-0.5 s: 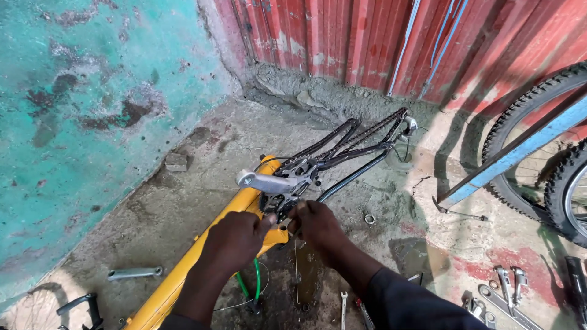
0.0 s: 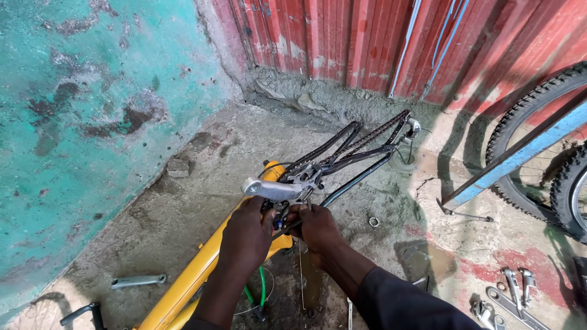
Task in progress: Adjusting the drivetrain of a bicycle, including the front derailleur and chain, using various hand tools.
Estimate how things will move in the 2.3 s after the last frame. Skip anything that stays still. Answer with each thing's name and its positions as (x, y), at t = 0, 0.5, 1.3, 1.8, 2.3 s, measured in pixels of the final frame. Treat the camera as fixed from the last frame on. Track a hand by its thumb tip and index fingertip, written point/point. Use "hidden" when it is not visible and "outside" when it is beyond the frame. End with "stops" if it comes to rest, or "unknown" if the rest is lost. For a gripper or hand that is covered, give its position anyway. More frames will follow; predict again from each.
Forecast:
silver crank arm with chainring: (278, 190) (278, 190) (278, 190) (267, 208) (281, 202)
left hand: (272, 212)/(265, 203) (279, 240)/(273, 250) (285, 232)/(275, 245) (282, 241)/(281, 255) (272, 226)/(248, 213)

